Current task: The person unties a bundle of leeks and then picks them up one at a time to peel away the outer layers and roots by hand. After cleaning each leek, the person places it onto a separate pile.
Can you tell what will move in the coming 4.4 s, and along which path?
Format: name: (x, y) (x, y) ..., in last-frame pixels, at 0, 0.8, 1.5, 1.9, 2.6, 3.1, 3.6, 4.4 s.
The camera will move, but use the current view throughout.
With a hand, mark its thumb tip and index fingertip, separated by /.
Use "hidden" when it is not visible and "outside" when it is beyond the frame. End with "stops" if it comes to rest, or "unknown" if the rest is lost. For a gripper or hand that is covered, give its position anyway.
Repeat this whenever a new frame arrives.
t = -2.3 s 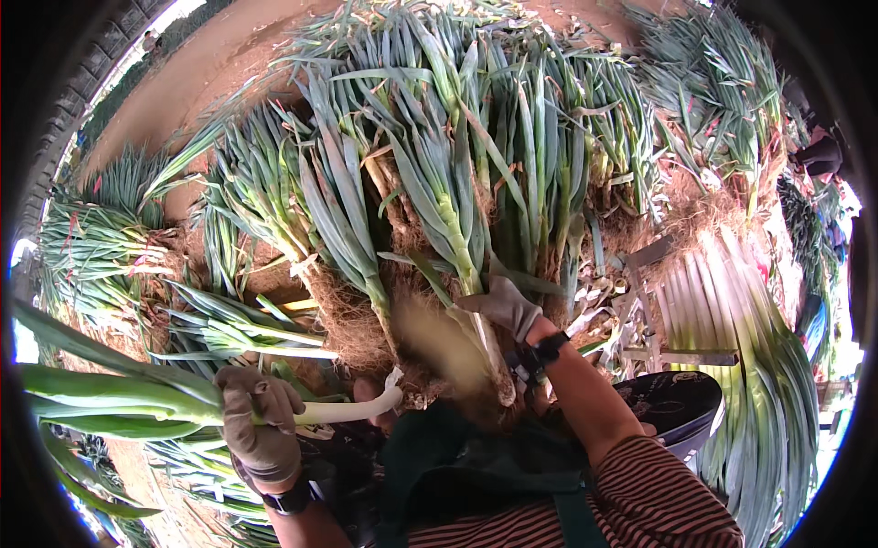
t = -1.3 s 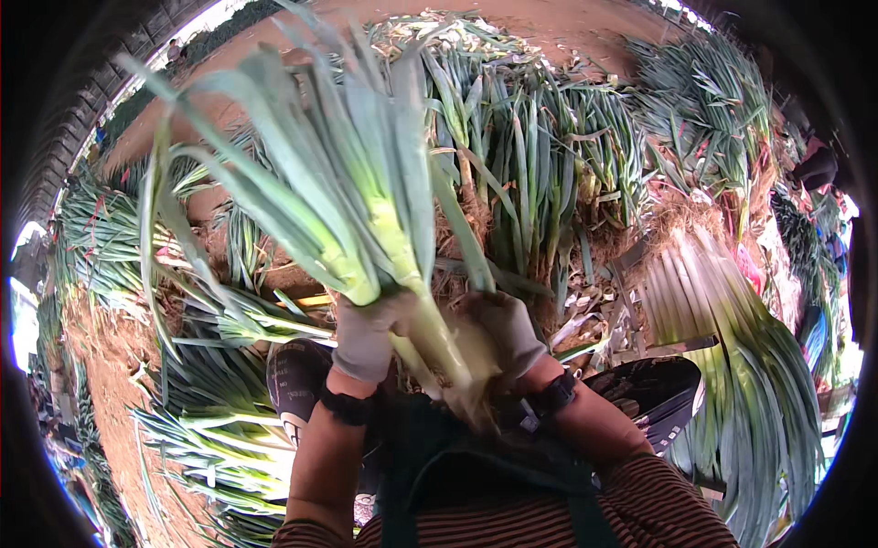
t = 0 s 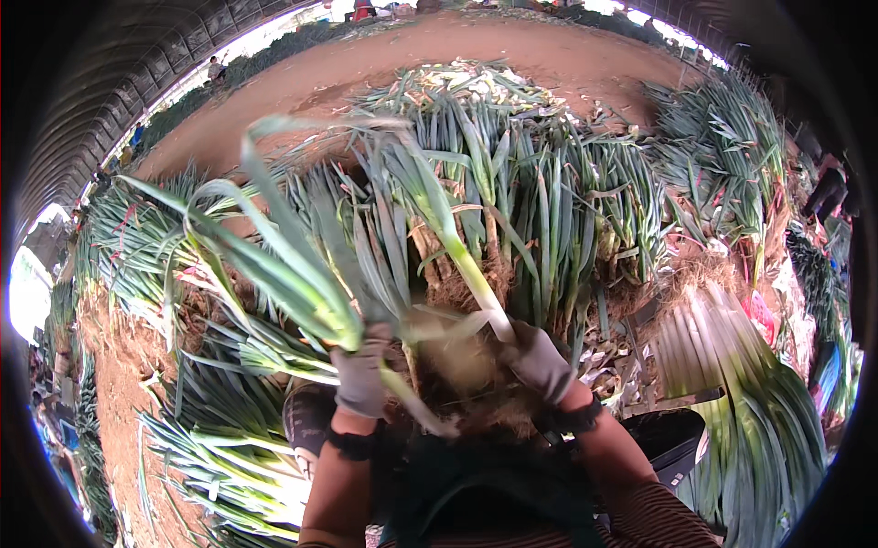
leek with curved white stalk: (340, 329) (396, 314) (343, 317) (409, 326) (414, 332) (400, 340) (400, 357) (412, 375)
thick straight leek: (450, 240) (433, 320) (392, 328) (451, 338) (444, 345) (441, 349) (447, 369) (466, 391)
left hand: (363, 332)/(373, 322) (438, 325)/(439, 319) (385, 321)/(387, 319) (456, 339)/(454, 324) (451, 344)/(448, 335) (440, 363)/(442, 343) (449, 388)/(457, 346) (469, 407)/(472, 371)
right hand: (490, 342)/(494, 330) (452, 360)/(450, 339) (637, 496)/(630, 475) (475, 370)/(475, 348) (479, 399)/(481, 376) (520, 388)/(517, 369) (484, 397)/(472, 387) (537, 427)/(521, 415)

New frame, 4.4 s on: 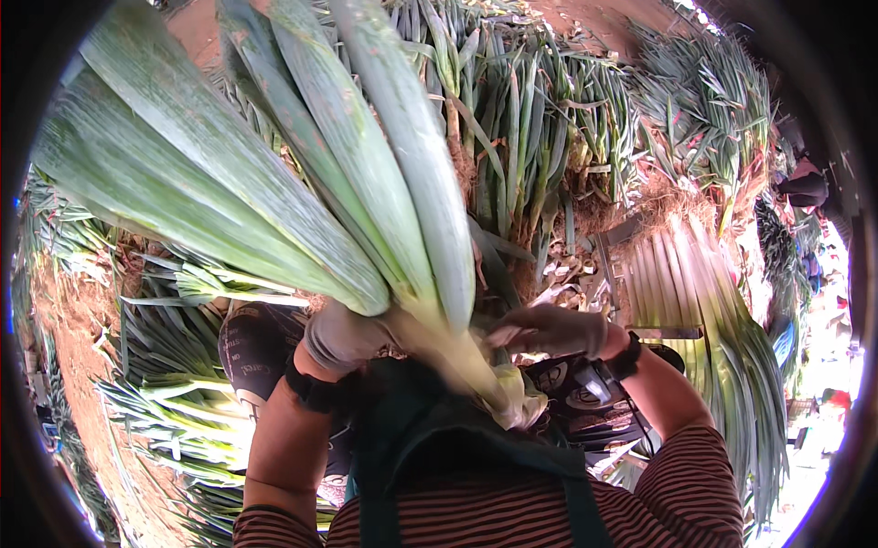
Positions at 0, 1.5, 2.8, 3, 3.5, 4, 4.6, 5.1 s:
leek with curved white stalk: (359, 292) (165, 235) (134, 242) (87, 297) (125, 493) (139, 503) (132, 499) (119, 487)
thick straight leek: (425, 308) (181, 229) (156, 210) (110, 252) (127, 447) (153, 483) (134, 472) (139, 475)
left hand: (435, 332)/(432, 284) (176, 202)/(180, 203) (139, 201)/(146, 199) (92, 244)/(94, 222) (112, 451)/(104, 420) (139, 501)/(112, 468) (122, 474)/(107, 448) (137, 535)/(95, 460)
right hand: (509, 351)/(488, 336) (497, 414)/(504, 402) (465, 337)/(476, 304) (393, 330)/(399, 293) (299, 374)/(293, 338) (314, 364)/(316, 349) (523, 237)/(511, 257) (387, 342)/(373, 313)

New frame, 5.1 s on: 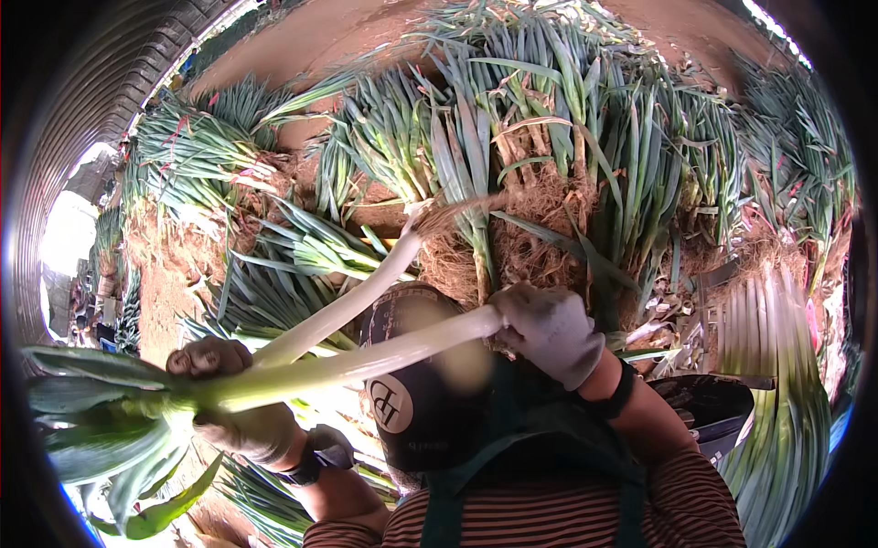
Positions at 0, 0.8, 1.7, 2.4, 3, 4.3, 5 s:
leek with curved white stalk: (206, 390) (256, 397) (236, 387) (210, 326) (284, 361) hidden hidden
thick straight leek: (219, 395) (236, 455) (214, 429) (239, 293) (291, 338) hidden hidden
leek with broad gray-green leaves: (476, 230) (476, 230) (476, 230) (476, 230) (476, 230) (458, 226) (378, 229)
left hand: (203, 435)/(186, 362) (245, 492)/(205, 445) (199, 454)/(185, 401) (231, 295)/(225, 282) (236, 357)/(242, 361) (476, 242)/(478, 235) (383, 242)/(381, 221)
right hand: (502, 333)/(497, 303) (477, 332)/(473, 312) (511, 302)/(515, 284) (584, 303)/(595, 299) (565, 295)/(574, 292) (498, 285)/(508, 269) (531, 334)/(526, 300)

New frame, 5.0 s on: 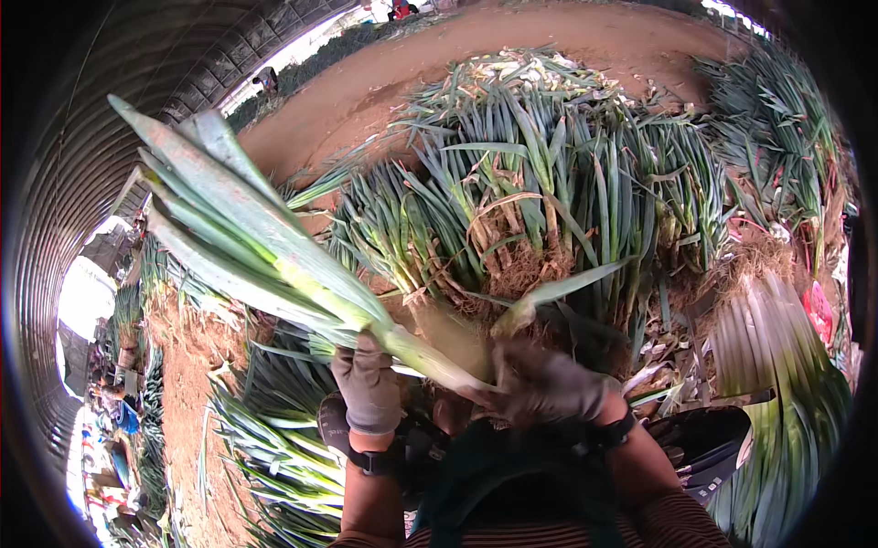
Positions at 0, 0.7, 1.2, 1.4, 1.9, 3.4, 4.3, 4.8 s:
leek with broad gray-green leaves: (370, 326) (416, 264) (381, 286) (404, 268) (450, 259) (317, 325) (348, 346) (277, 375)
left hand: (368, 339)/(369, 322) (448, 372)/(459, 370) (391, 305)/(397, 297) (401, 308)/(402, 297) (465, 407)/(466, 397) (294, 295)/(308, 298) (327, 327)/(350, 329) (258, 362)/(271, 362)
right hand: (502, 400)/(500, 372) (528, 370)/(545, 348) (509, 417)/(507, 393) (520, 364)/(527, 365) (526, 370)/(535, 348) (532, 456)/(513, 435) (489, 457)/(475, 429) (578, 416)/(577, 393)

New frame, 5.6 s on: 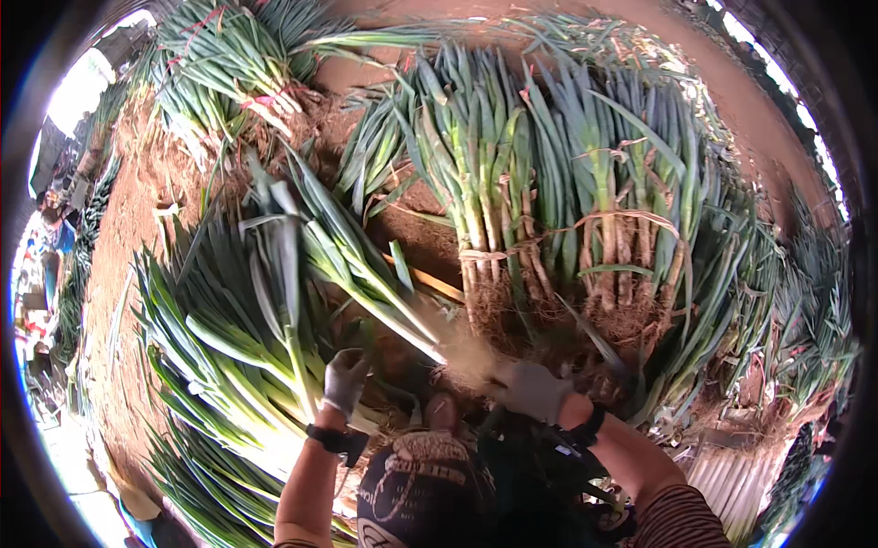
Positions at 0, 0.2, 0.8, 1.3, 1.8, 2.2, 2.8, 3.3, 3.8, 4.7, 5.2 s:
leek with dry outer skin: (601, 192) (601, 192) (610, 198) (617, 233) (628, 283) (676, 348) (461, 521) (588, 452) (514, 481) (638, 393) (739, 410)
left hand: (365, 357)/(362, 353) (380, 319)/(366, 320) (387, 320)/(360, 314) (402, 342)/(395, 336) (388, 279)/(390, 264) (634, 353)/(609, 334) unknown
right hand: (484, 389)/(491, 380) (441, 414)/(439, 407) (611, 277)/(617, 267) (607, 291)/(600, 285) (619, 358)/(621, 358) (638, 450)/(660, 419) (573, 454)/(578, 438) (680, 502)/(669, 477) outside (576, 534)/(630, 484) outside

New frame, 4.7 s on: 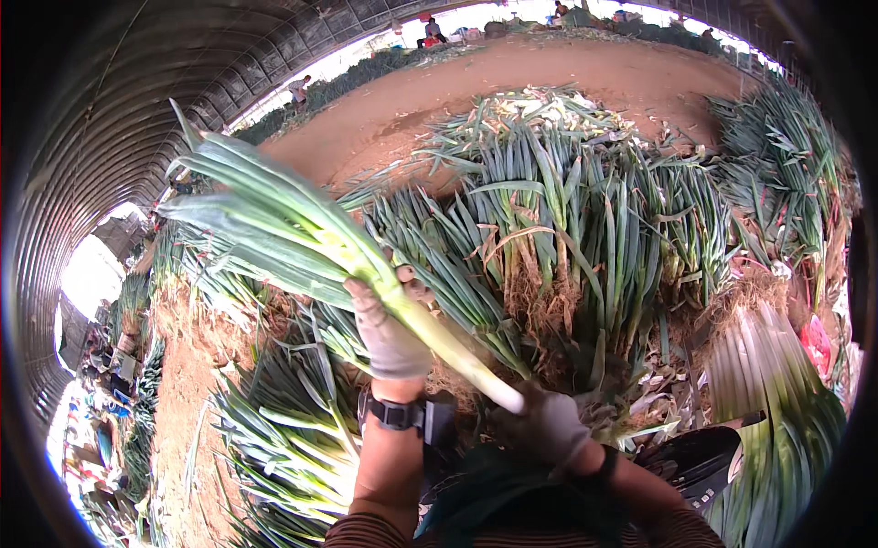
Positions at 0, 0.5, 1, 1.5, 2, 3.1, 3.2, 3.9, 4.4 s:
leek with dry outer skin: (387, 290) (430, 272) (407, 285) (442, 280) (439, 286) (442, 252) (449, 256) (435, 311) (386, 347)
left hand: (350, 279)/(384, 251) (504, 383)/(516, 362) (399, 308)/(401, 305) (513, 382)/(514, 376) (427, 280)/(459, 278) (496, 426)/(493, 411) (487, 408)/(482, 394) (499, 384)/(505, 383) (393, 343)/(406, 324)
right hand: (496, 429)/(517, 379) (519, 429)/(512, 422) (530, 397)/(552, 380) (542, 390)/(563, 376) (530, 400)/(546, 380) (571, 384)/(562, 390) (570, 383)/(565, 387) (553, 393)/(582, 375) (530, 414)/(549, 386)

